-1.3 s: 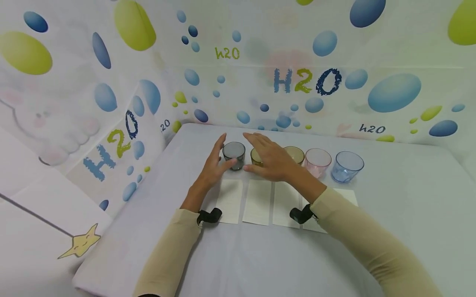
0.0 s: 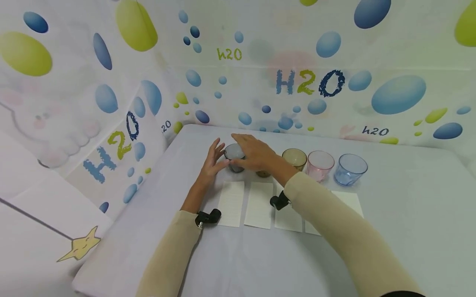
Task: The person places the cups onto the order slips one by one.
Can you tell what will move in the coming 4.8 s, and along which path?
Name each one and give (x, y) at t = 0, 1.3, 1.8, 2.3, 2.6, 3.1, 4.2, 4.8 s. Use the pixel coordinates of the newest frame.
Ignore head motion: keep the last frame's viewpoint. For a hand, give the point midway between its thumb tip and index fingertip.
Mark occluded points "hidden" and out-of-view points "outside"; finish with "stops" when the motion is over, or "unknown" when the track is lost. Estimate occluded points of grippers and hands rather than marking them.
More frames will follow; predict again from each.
grey glass cup: (235, 158) (233, 156) (234, 152) (238, 156) (237, 159) (238, 167) (231, 184) (230, 189)
left hand: (218, 148) (218, 150) (216, 152) (214, 158) (215, 160) (211, 162) (206, 164) (211, 165)
right hand: (225, 148) (225, 151) (226, 149) (229, 152) (229, 156) (230, 164) (223, 179) (220, 183)

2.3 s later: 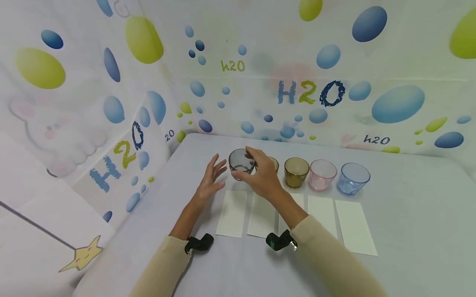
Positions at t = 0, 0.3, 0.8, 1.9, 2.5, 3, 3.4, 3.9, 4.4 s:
grey glass cup: (241, 163) (241, 167) (242, 175) (234, 192) (233, 197) stops
left hand: (217, 166) (218, 167) (215, 170) (209, 171) (214, 173) (219, 176) (222, 178) (229, 183) (232, 186)
right hand: (232, 160) (233, 164) (233, 172) (226, 187) (224, 191) (229, 190) (241, 184) (253, 169) (261, 163)

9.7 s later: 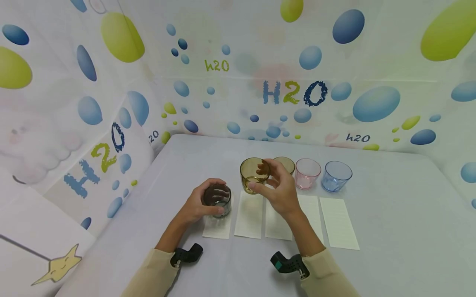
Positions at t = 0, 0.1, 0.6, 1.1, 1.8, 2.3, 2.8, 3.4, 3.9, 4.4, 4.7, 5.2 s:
amber glass cup: (254, 175) (255, 176) (254, 182) (252, 190) (250, 196) stops
right hand: (250, 172) (251, 173) (249, 179) (247, 186) (246, 193) (245, 195) (245, 197) (246, 194) (255, 181) (266, 173) (270, 170) (271, 166)

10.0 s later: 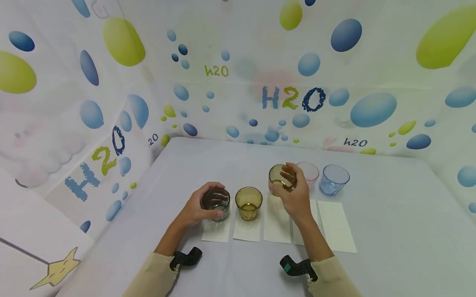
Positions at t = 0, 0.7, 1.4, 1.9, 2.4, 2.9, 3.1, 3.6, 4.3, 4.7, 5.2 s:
amber glass cup: (282, 179) (289, 177) (292, 186) (287, 193) (284, 197) (282, 199) (282, 200) stops
right hand: (272, 174) (279, 172) (282, 182) (277, 189) (273, 193) (271, 194) (271, 196) (269, 199) stops

